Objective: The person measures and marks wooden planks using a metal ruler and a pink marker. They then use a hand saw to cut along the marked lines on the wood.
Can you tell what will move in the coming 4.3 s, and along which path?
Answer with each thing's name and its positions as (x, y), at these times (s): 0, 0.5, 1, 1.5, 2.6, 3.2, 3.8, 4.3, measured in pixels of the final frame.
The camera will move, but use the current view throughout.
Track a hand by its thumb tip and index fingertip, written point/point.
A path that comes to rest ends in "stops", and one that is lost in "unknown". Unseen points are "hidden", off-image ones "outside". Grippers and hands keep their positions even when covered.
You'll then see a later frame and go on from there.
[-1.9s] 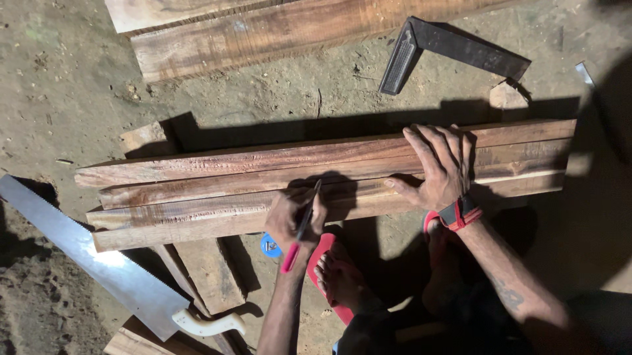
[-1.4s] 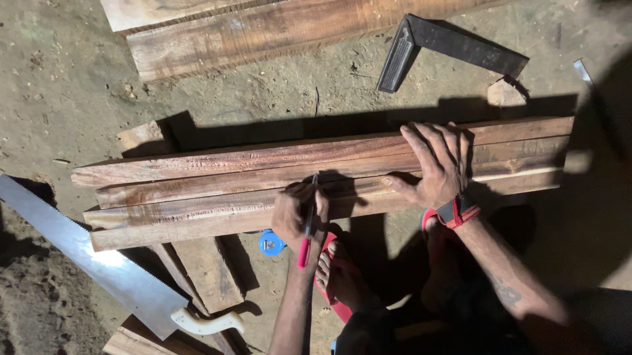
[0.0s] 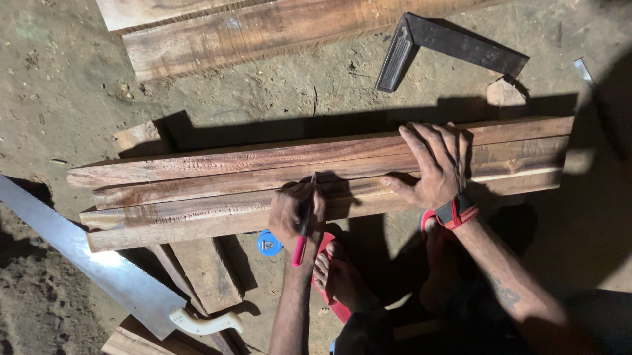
pink-capped marker pen: (306, 219) (314, 222) (314, 222) (304, 230) (307, 200) (305, 198) (306, 196) (309, 201)
left hand: (315, 193)/(308, 189) (323, 193)/(315, 194) (323, 192)/(316, 190) (314, 194)/(306, 197) (321, 173)/(314, 166) (317, 169)/(311, 164) (318, 171)/(312, 164) (321, 173)/(313, 171)

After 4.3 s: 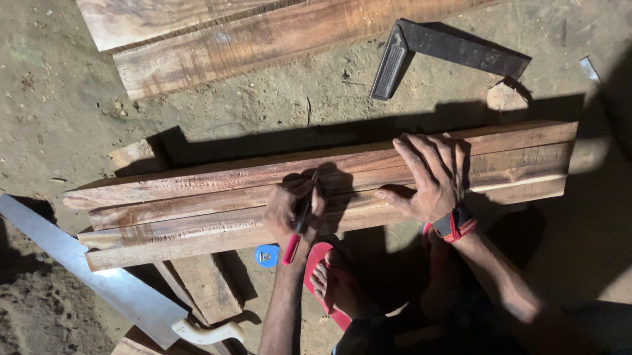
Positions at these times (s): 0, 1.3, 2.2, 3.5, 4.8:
pink-capped marker pen: (301, 219) (289, 216) (299, 219) (274, 252) (310, 218)
left hand: (313, 189)/(305, 188) (299, 186)/(291, 189) (313, 192)/(304, 186) (285, 208)/(280, 212) (322, 189)/(309, 198)

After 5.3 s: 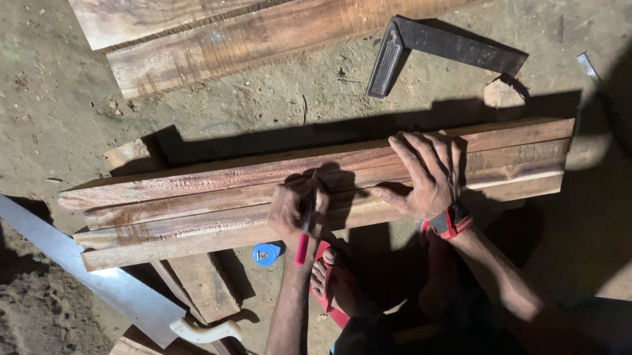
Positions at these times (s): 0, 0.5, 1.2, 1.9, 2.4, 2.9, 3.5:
pink-capped marker pen: (307, 218) (301, 238) outside outside (262, 352) (307, 326) (282, 324)
left hand: (319, 188)/(310, 185) (313, 206)/(304, 206) (260, 345)/(262, 324) (240, 345)/(231, 322) (258, 326)/(248, 307) (300, 309)/(296, 292) (281, 305)/(268, 290)

